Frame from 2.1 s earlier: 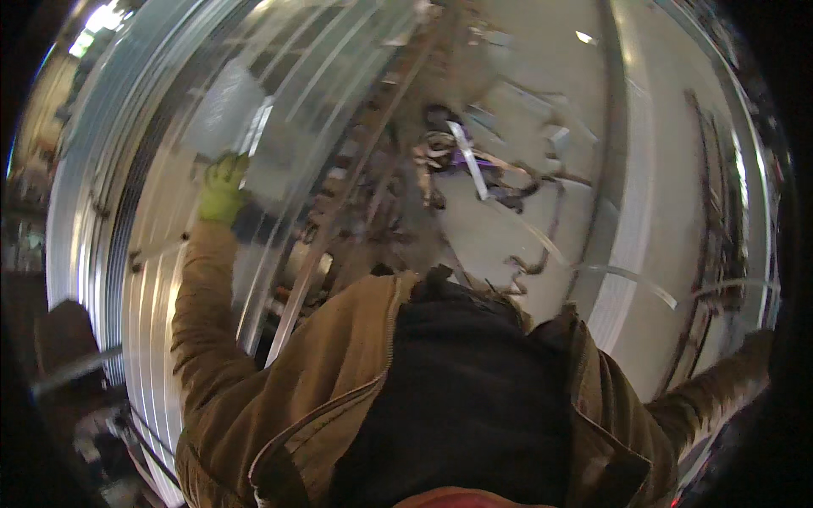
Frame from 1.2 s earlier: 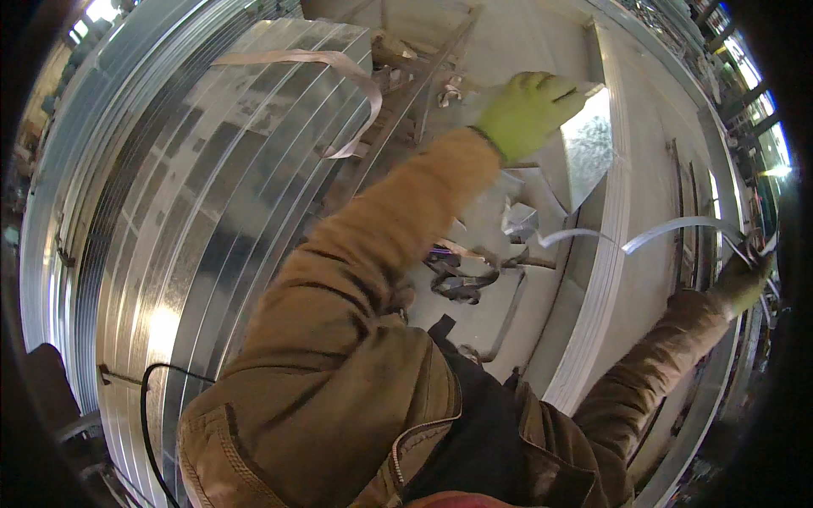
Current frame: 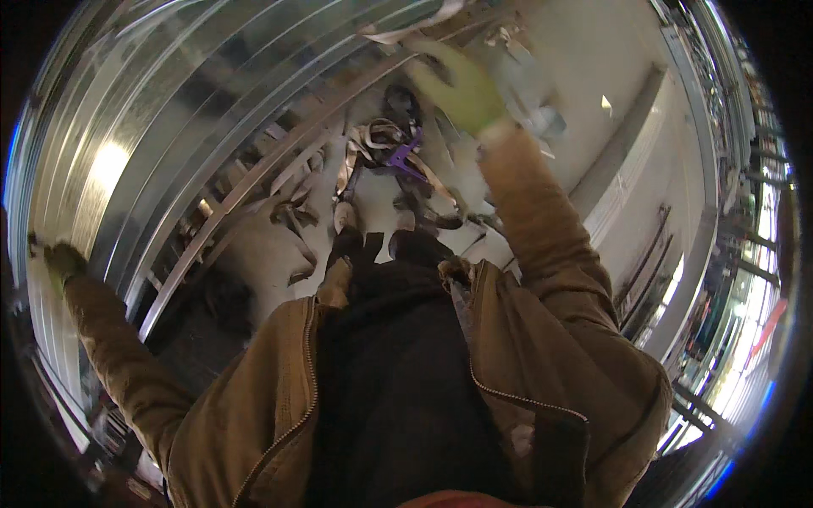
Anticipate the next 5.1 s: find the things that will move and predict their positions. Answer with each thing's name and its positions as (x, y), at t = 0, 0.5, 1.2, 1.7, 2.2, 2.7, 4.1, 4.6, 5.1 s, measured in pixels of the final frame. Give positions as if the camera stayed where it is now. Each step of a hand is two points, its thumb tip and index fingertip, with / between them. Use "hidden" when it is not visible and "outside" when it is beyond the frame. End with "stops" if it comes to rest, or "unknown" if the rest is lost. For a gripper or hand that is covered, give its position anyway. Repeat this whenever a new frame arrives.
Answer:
metal snips: (368, 8) (150, 4) stops
metal-handled hammer: (41, 246) hidden (557, 48) (493, 16) (471, 19) (486, 8) (479, 17) (463, 16) (467, 17)
left hand: (56, 249)/(50, 257) (46, 205)/(38, 175) (508, 45)/(514, 18) outside outside outside outside outside outside
right hand: (406, 73)/(407, 46) (493, 167)/(483, 160) (546, 57)/(531, 59) (484, 22)/(469, 25) (465, 28)/(458, 36) (466, 9)/(462, 15) (462, 19)/(455, 27) (450, 23)/(445, 32) (452, 14)/(445, 24)

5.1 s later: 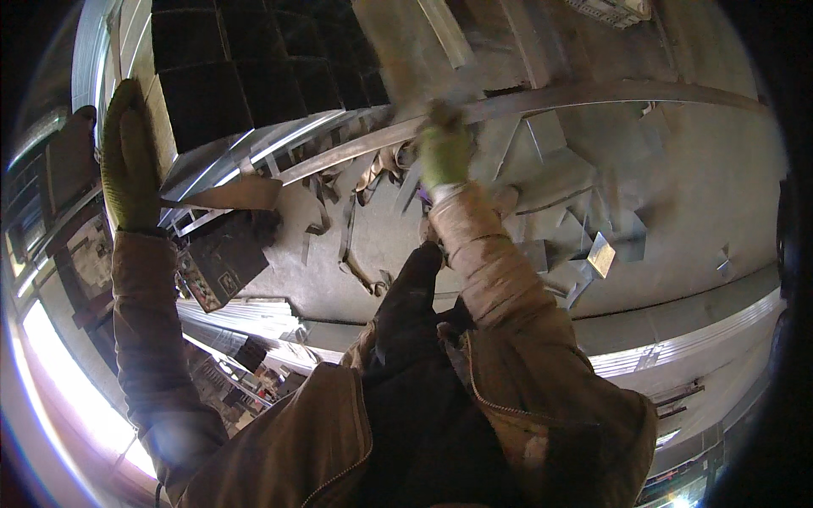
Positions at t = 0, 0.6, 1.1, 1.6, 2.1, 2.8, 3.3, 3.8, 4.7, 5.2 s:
metal-handled hammer: (438, 127) (440, 91) (398, 107) (382, 84) (418, 33) (370, 45) outside outside outside outside
left hand: (127, 116)/(127, 85) (127, 117)/(127, 87) (121, 120)/(127, 88) (133, 120)/(129, 90) (134, 121)/(133, 94) (135, 125)/(134, 95) (134, 129)/(135, 98) (141, 127)/(139, 96) (143, 112)/(138, 89) (151, 105)/(142, 86)
right hand: (429, 106)/(425, 113) (399, 108)/(407, 109) (391, 103)/(397, 110) (375, 66)/(378, 85) (383, 38)/(390, 47) (375, 39)/(380, 38) (357, 11)/(365, 4) (355, 21)/(357, 14) outside outside

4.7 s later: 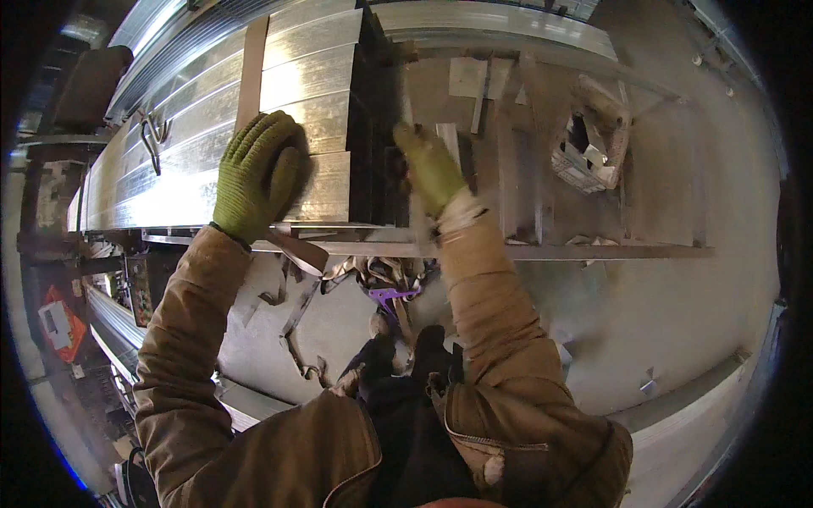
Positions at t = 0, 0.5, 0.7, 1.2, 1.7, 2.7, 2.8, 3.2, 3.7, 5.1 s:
metal-handled hammer: (409, 127) (454, 140) (466, 138) (417, 146) (422, 190) (417, 363) (414, 361) (398, 346) (306, 361) (250, 295)
left hand: (290, 150)/(292, 127) (297, 150)/(296, 127) (296, 149)/(296, 126) (289, 143)/(292, 125) (294, 146)/(293, 129) (297, 175)/(283, 138) (337, 267)/(319, 233) (295, 398)/(299, 393) (303, 421)/(307, 419) (361, 410)/(367, 403)
right hand: (399, 129)/(408, 126) (442, 125)/(430, 138) (432, 131)/(421, 146) (437, 137)/(427, 149) (418, 200)/(419, 204) (422, 384)/(430, 382) (418, 381)/(425, 380) (391, 361)/(394, 359) (294, 381)/(301, 376) (500, 412)/(502, 408)

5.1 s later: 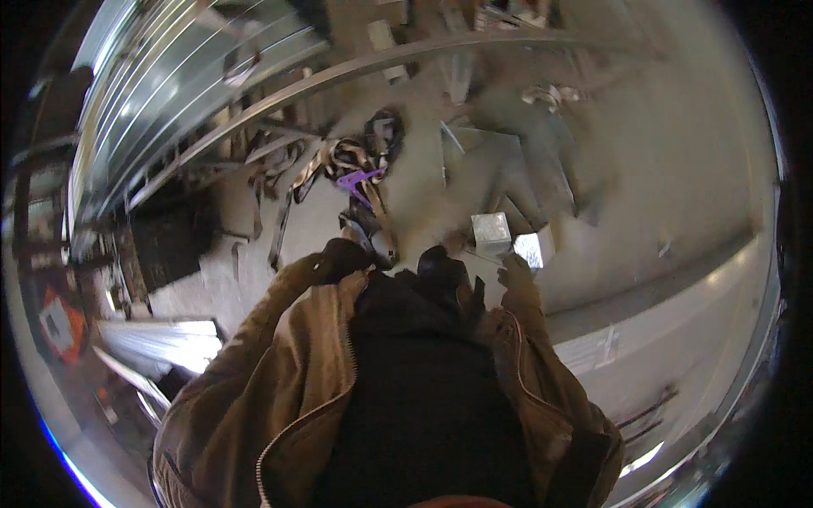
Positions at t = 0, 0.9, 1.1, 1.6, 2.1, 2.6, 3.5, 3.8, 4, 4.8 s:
short rectangular metal tube piece: hidden hidden hidden (288, 107) (271, 131) (228, 188) outside outside outside outside
left hand: (332, 267)/(339, 260) (295, 264)/(293, 256) (292, 280)/(284, 275) (256, 262)/(249, 257) (258, 245)/(252, 244) (230, 193)/(247, 189) outside outside stops
right hand: (503, 259)/(504, 256) (324, 179)/(344, 159) (269, 161)/(287, 148) (287, 123)/(302, 106) (271, 142)/(272, 131) (234, 206)/(244, 190) outside outside (334, 7)/outside outside

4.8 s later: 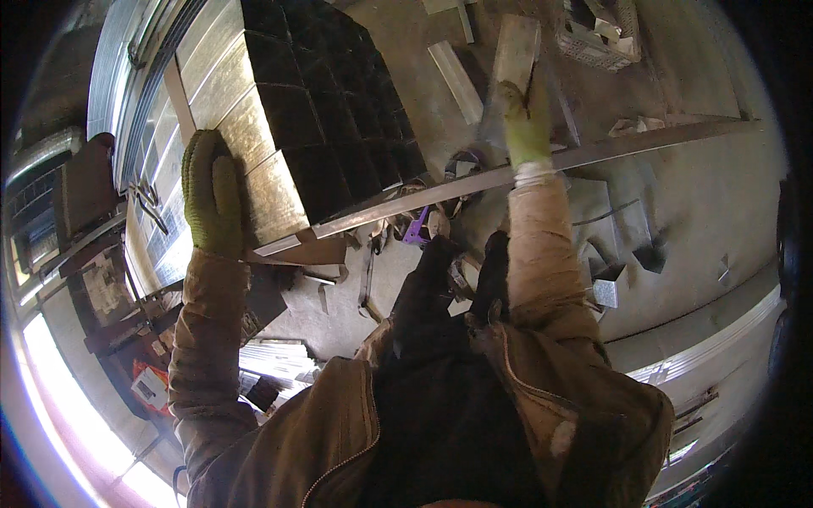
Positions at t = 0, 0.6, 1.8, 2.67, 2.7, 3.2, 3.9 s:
short rectangular metal tube piece: (511, 79) (389, 85) (387, 65) (340, 38) (340, 38) outside (505, 86)
left hand: (219, 162)/(213, 138) (215, 171)/(209, 143) (217, 176)/(209, 144) (226, 166)/(212, 139) (228, 165)/(213, 139) (239, 158)/(227, 142) (228, 155)/(219, 131)
right hand: (427, 113)/(439, 78) (399, 84)/(409, 51) (386, 74)/(395, 51) (349, 32)/(358, 4) (346, 35)/(355, 8) (431, 7)/(395, 14) (438, 138)/(452, 97)

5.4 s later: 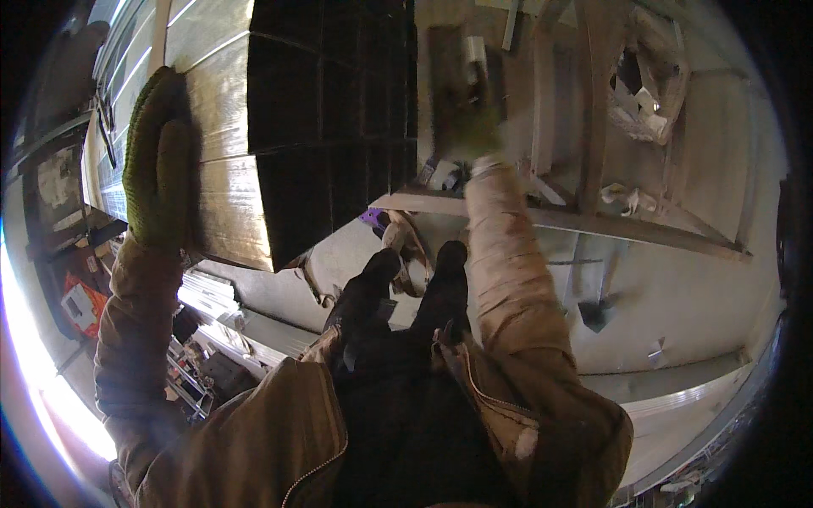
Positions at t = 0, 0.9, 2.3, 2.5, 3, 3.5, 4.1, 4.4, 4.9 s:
short rectangular metal tube piece: (450, 95) (433, 97) (428, 133) (583, 124) (496, 135) (417, 48) (480, 53) (388, 30) (481, 20)
left hand: (168, 127)/(169, 83) (157, 135)/(160, 90) (144, 138)/(147, 89) (145, 136)/(150, 86) (150, 126)/(155, 76) (155, 132)/(163, 83) (190, 123)/(180, 81) (191, 110)/(183, 76) (205, 99)/(194, 61)
right hand: (474, 95)/(494, 75) (436, 85)/(463, 58) (432, 131)/(457, 100) (505, 120)/(527, 99) (485, 119)/(508, 101) (426, 56)/(449, 33) (472, 39)/(511, 25) (398, 24)/outside (466, 11)/outside

